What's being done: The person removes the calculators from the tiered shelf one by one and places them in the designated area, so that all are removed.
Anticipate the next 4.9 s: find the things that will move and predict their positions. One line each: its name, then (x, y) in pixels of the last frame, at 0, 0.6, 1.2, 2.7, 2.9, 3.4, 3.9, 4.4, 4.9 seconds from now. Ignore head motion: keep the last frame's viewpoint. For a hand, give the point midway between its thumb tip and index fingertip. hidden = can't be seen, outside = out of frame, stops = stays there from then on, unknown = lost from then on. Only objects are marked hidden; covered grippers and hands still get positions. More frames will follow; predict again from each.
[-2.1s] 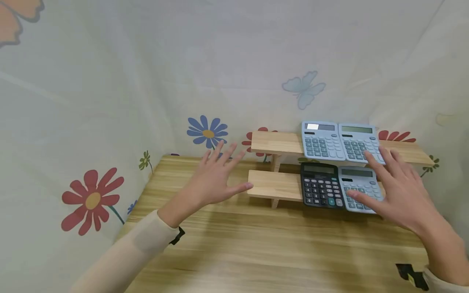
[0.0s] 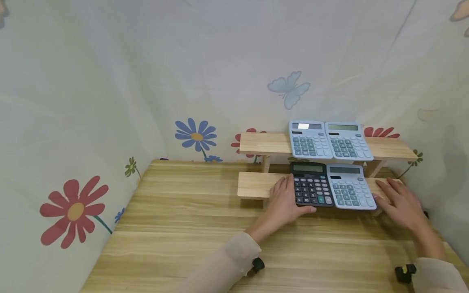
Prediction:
black calculator: (311, 185) (311, 185) (312, 187) (311, 193) (312, 192) (307, 191) (261, 176) (200, 158) (186, 165)
left hand: (297, 188) (296, 188) (288, 194) (298, 196) (300, 194) (295, 194) (248, 181) (191, 165) (178, 171)

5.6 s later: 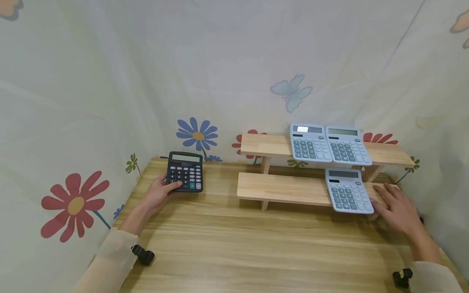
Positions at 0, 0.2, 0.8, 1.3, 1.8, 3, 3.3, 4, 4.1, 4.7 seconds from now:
black calculator: (185, 172) (183, 175) (180, 175) (178, 174) stops
left hand: (176, 177) (174, 179) (171, 178) (164, 177) (161, 180) (213, 155) (253, 159) (289, 162) (289, 162) (292, 159)

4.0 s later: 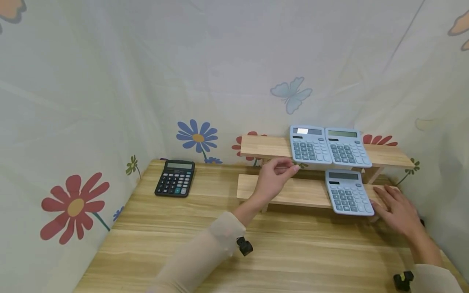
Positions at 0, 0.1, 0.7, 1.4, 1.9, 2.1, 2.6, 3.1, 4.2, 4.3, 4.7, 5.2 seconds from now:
light blue calculator: (311, 144) (311, 144) (311, 144) (310, 149) (309, 152) (309, 152) (310, 157) (307, 160) (230, 147) (220, 146) (202, 155) (211, 176)
left hand: (289, 163) (289, 164) (292, 161) (292, 166) (293, 165) (293, 160) (299, 162) (296, 166) (218, 154) (208, 153) (193, 162) (200, 180)

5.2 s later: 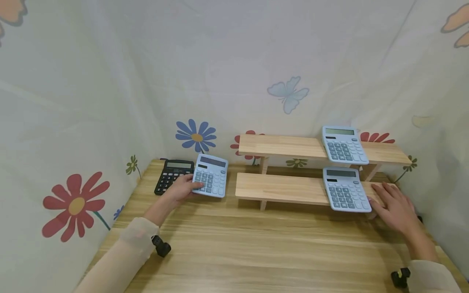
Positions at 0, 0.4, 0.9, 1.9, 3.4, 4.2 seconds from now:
left hand: (199, 179) (201, 184) (195, 181) (192, 181) (203, 175) (274, 164)

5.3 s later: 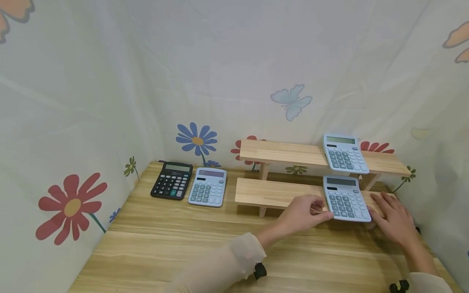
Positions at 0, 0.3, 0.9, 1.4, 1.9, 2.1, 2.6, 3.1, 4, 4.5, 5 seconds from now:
light blue calculator: (346, 199) (346, 199) (346, 199) (346, 200) (333, 204) (331, 205) (331, 206) (331, 206) (333, 210) (329, 210) (302, 203)
left hand: (322, 208) (326, 218) (330, 215) (329, 215) (315, 221) (313, 223) (314, 221) (318, 212) (321, 214) (317, 213) (290, 207)

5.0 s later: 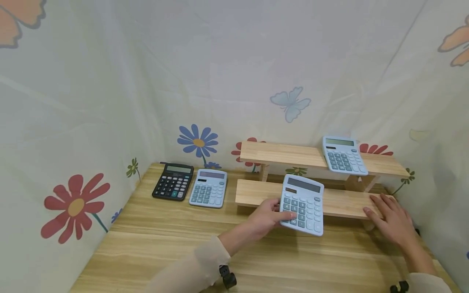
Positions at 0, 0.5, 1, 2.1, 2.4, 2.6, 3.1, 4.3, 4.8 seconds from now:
light blue calculator: (302, 204) (264, 191) (222, 183) (161, 196) (157, 207) (158, 210) (161, 208) stops
left hand: (289, 207) (252, 194) (210, 185) (151, 197) (147, 207) (149, 210) (148, 208) (145, 206) (144, 206)

